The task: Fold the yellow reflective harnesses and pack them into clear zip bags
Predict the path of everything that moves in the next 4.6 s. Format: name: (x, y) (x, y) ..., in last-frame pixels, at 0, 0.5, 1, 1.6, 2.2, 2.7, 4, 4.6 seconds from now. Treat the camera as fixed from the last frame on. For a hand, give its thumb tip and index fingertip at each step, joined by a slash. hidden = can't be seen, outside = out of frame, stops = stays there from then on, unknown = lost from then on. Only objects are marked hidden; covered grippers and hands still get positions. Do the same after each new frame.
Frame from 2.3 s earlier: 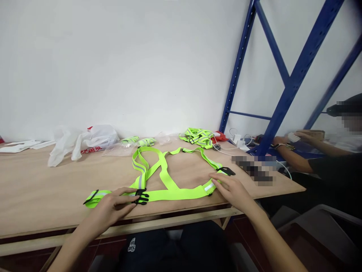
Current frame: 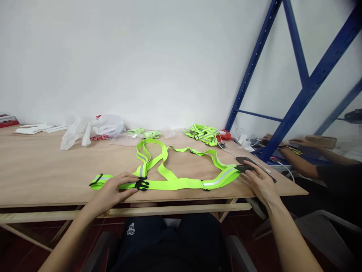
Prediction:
yellow reflective harness: (170, 175) (167, 173) (161, 168) (163, 170) (165, 169) (164, 169) (170, 167) (170, 167)
left hand: (138, 188)/(141, 181) (138, 188)/(141, 181) (138, 187)/(141, 179) (144, 192)/(145, 182) (153, 186)/(154, 177) (152, 187)/(154, 178) (165, 185)/(164, 176) (166, 187)/(163, 179)
right hand: (245, 168)/(243, 160) (222, 160)/(220, 151) (166, 191)/(160, 182) (180, 192)/(180, 186) (177, 189)/(176, 176) (175, 190)/(173, 176) (182, 185)/(180, 176) (180, 186)/(180, 177)

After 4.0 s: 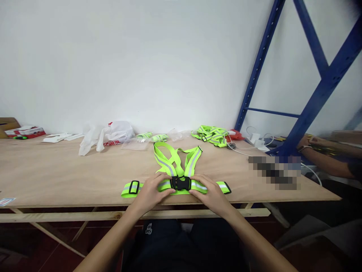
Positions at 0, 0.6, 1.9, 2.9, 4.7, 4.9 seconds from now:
yellow reflective harness: (179, 170) (178, 170) (178, 172) (179, 169) (184, 177) (185, 178)
left hand: (174, 189)/(173, 180) (176, 190)/(172, 183) (140, 193)/(143, 183) (137, 177)/(141, 171) (193, 216)/(199, 194) (193, 215)/(198, 194)
right hand: (191, 189)/(189, 179) (190, 190)/(189, 181) (226, 190)/(221, 179) (224, 169)/(218, 162) unknown

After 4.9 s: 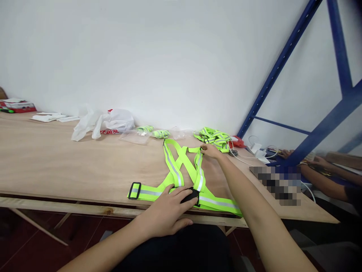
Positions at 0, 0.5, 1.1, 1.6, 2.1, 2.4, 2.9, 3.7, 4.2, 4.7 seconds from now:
yellow reflective harness: (185, 180) (184, 176) (183, 175) (182, 176) (182, 175) (184, 177) (183, 176) (186, 173) (188, 175) (189, 174)
left hand: (193, 223)/(200, 200) (196, 225)/(204, 201) (171, 164)/(179, 157) (168, 144)/(172, 140) (174, 138)/(177, 133) (182, 141)/(183, 138) (183, 153)/(181, 149) (184, 175)/(183, 158) stops
right hand: (202, 151)/(199, 148) (195, 140)/(191, 137) (180, 154)/(176, 148) (181, 156)/(178, 153) (184, 152)/(182, 147) (178, 159)/(183, 146) (179, 159)/(181, 149) (193, 150)/(192, 146) (192, 149)/(189, 144) (191, 140)/(188, 137)

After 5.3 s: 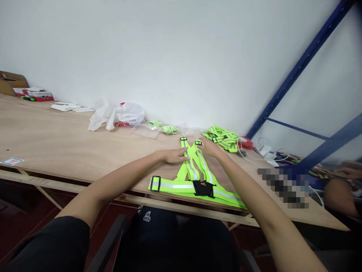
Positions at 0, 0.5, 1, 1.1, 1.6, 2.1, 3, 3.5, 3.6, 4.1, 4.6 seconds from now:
yellow reflective harness: (196, 172) (198, 172) (199, 171) (198, 170) (198, 170) (201, 170) (203, 171) stops
left hand: (191, 160)/(189, 148) (191, 172)/(191, 163) (222, 201)/(220, 177) (220, 206)/(218, 177) (218, 204)/(217, 181) (217, 202)/(217, 182) (216, 196)/(218, 171) (165, 183)/(167, 172) (164, 184)/(168, 173) (164, 171)/(166, 159) (183, 158)/(177, 148)
right hand: (198, 146)/(199, 139) (216, 178)/(208, 174) (216, 178)/(216, 179) (215, 178)/(217, 181) (219, 178)/(221, 184) (219, 184)/(214, 181) (225, 189)/(218, 180) (194, 197)/(192, 187) (195, 199)/(192, 187) (195, 201)/(192, 187) (194, 203)/(190, 188)

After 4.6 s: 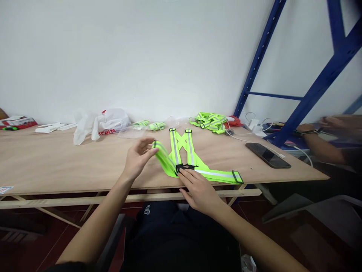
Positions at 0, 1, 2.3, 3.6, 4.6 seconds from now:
left hand: (158, 149)/(154, 141) (212, 185)/(208, 172) (180, 174)/(183, 173) (188, 181)/(186, 166) (185, 189)/(185, 170)
right hand: (182, 188)/(176, 175) (234, 182)/(233, 176) (171, 157)/(166, 158) (197, 162)/(191, 158) (194, 170)/(193, 154)

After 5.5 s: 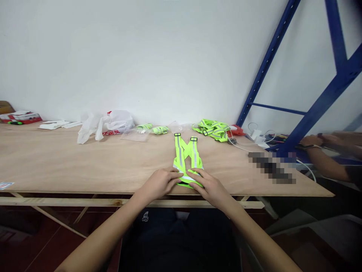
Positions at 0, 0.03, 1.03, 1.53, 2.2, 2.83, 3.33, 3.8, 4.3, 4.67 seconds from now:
left hand: (179, 180)/(187, 177) (179, 179)/(186, 177) (183, 195)/(184, 191) (184, 195)/(184, 191) (184, 194)/(184, 191) (184, 194)/(184, 191) (185, 193)/(183, 191) (186, 164)/(182, 172) (185, 160)/(180, 161) (184, 170)/(178, 172)
right hand: (192, 182)/(185, 173) (192, 182)/(185, 173) (193, 197)/(186, 185) (194, 198)/(189, 185) (196, 194)/(197, 169) (194, 194)/(196, 167) (196, 193)/(189, 178) (192, 168)/(190, 168) (191, 168)/(191, 168) (189, 176)/(187, 174)

